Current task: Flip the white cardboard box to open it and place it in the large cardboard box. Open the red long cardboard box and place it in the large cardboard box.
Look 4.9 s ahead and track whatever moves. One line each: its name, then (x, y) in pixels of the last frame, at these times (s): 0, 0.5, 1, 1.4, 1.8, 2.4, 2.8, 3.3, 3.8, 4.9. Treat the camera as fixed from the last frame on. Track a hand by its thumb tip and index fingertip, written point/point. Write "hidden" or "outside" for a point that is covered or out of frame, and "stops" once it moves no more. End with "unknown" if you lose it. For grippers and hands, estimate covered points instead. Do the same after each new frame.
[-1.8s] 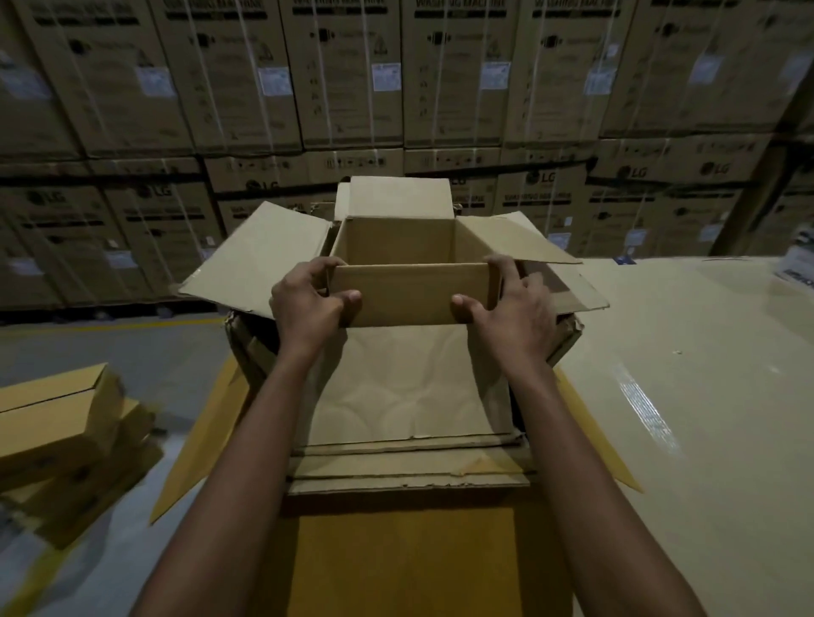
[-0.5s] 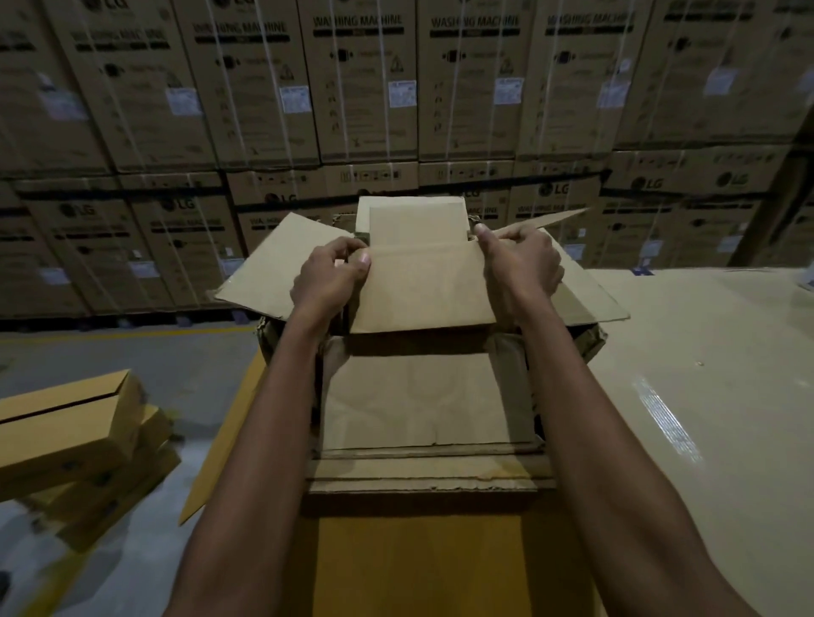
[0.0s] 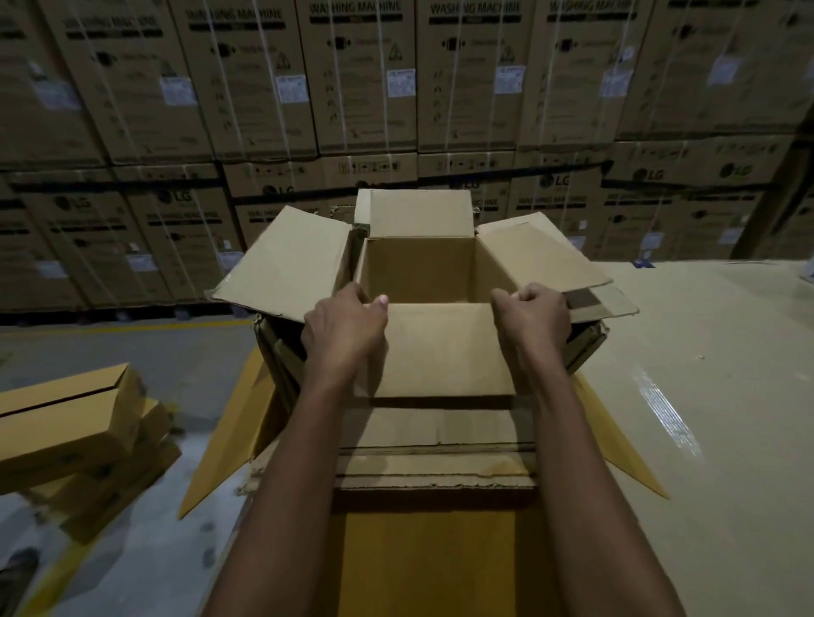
small plain cardboard box: (430, 295) (440, 290) (446, 260) (429, 281) (421, 305) (422, 290) (417, 282) (417, 282) (417, 282) hidden
left hand: (382, 290)/(364, 294) (388, 294)/(362, 275) (412, 252)/(353, 257) (382, 271)/(352, 255) (369, 310)/(358, 315) (393, 328)/(402, 322) (414, 305)/(406, 321) (632, 378)/(632, 373) outside outside
right hand: (498, 294)/(507, 305) (513, 296)/(515, 310) (543, 274)/(543, 290) (513, 281)/(516, 294) (481, 303)/(496, 317) (503, 304)/(503, 318) (496, 309)/(507, 313) (649, 378)/(646, 380) outside outside

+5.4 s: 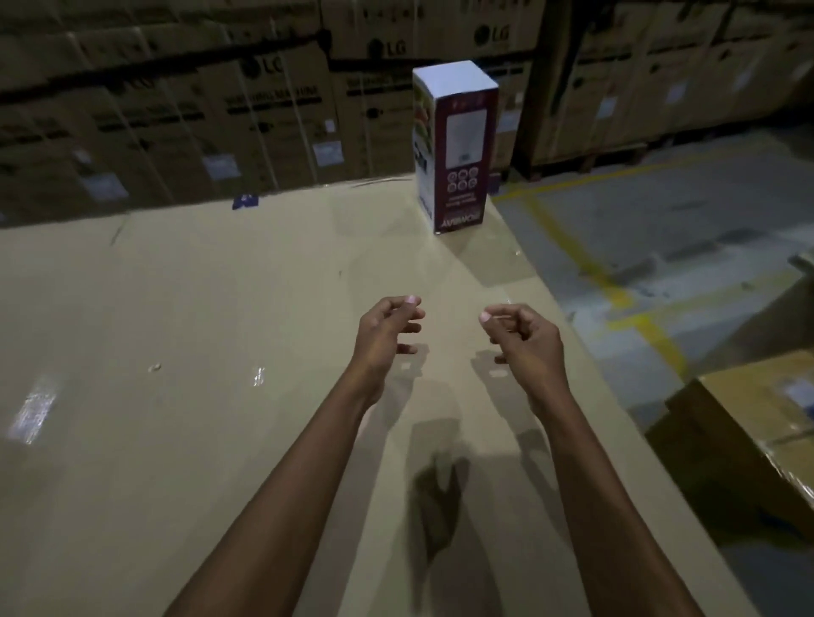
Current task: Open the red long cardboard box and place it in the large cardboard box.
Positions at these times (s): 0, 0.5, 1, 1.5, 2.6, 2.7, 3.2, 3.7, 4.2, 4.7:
long red Bombay container box: (455, 150) (455, 151) (444, 151) (434, 186) outside outside outside outside (237, 593) outside
left hand: (413, 302)/(418, 309) (467, 199)/(430, 193) (452, 210)/(436, 181) (442, 242)/(421, 212) outside outside outside outside outside outside
right hand: (483, 317)/(486, 315) (474, 199)/(497, 183) (454, 209)/(481, 178) (445, 252)/(469, 217) outside outside unknown

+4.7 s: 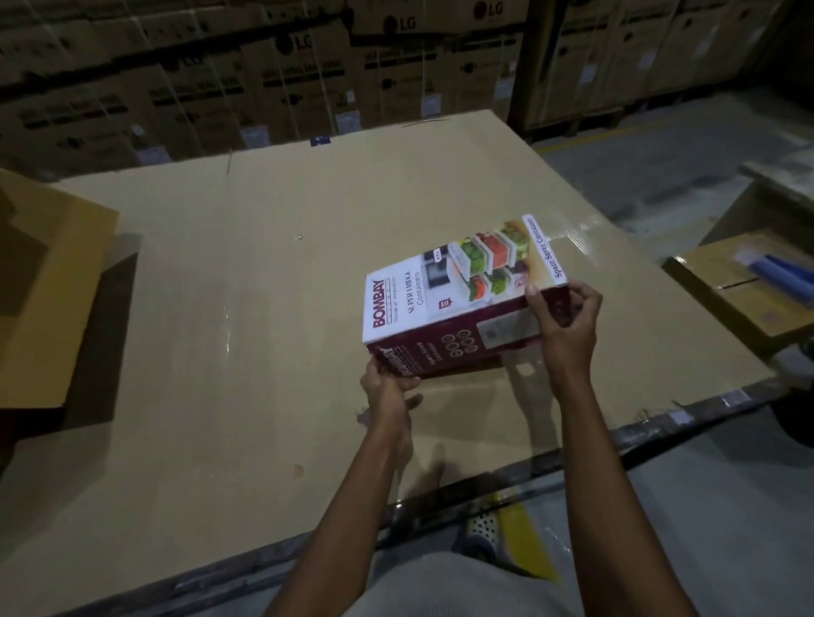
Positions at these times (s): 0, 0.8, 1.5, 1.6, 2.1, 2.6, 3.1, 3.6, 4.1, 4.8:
long red Bombay container box: (464, 303) (429, 285) (434, 285) (433, 285) (434, 283) (430, 283) (433, 282) (435, 281) (433, 282) (446, 281)
left hand: (409, 384)/(391, 348) (444, 332)/(445, 263) (436, 264)/(416, 238) (437, 262)/(416, 238) (337, 244)/(328, 242) (404, 266)/(406, 252) (402, 261)/(392, 240) (406, 254)/(408, 224) (420, 258)/(428, 274) (384, 162)/(378, 190)
right hand: (531, 289)/(564, 284) (474, 352)/(479, 364) (447, 258)/(456, 243) (446, 258)/(453, 243) (452, 258)/(462, 241) (436, 252)/(465, 231) (525, 244)/(526, 228) (495, 226)/(497, 225) (479, 249)/(486, 274) (483, 278)/(494, 266)

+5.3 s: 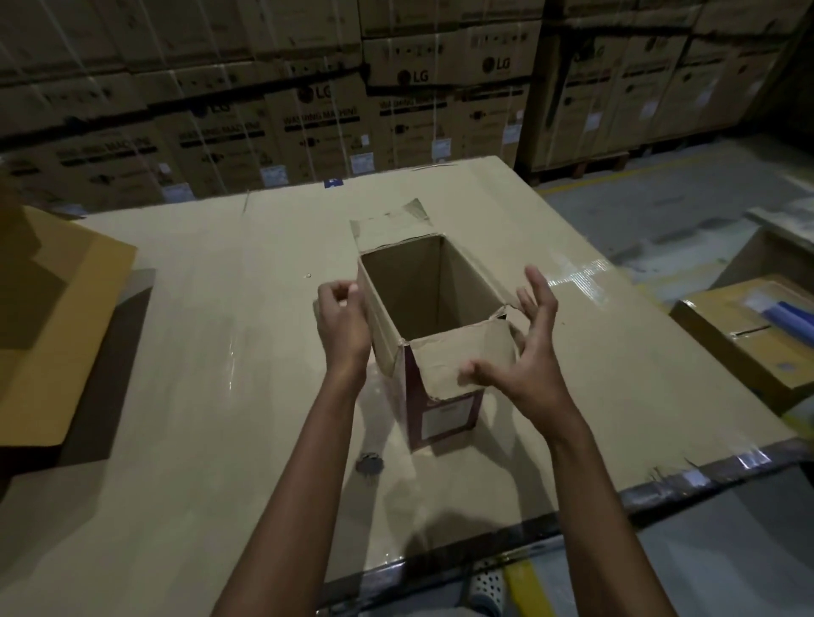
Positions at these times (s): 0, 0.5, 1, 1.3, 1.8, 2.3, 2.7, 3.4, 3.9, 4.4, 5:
long red Bombay container box: (436, 337) (428, 340) (316, 297) (208, 240) outside outside outside outside outside outside outside
left hand: (353, 285)/(354, 286) (380, 397)/(373, 356) (268, 352)/(261, 321) (149, 292)/(153, 271) outside outside outside outside outside outside outside
right hand: (453, 364)/(520, 269) (420, 419)/(452, 372) (313, 367)/(350, 328) (205, 309)/(251, 271) outside outside outside outside outside outside outside

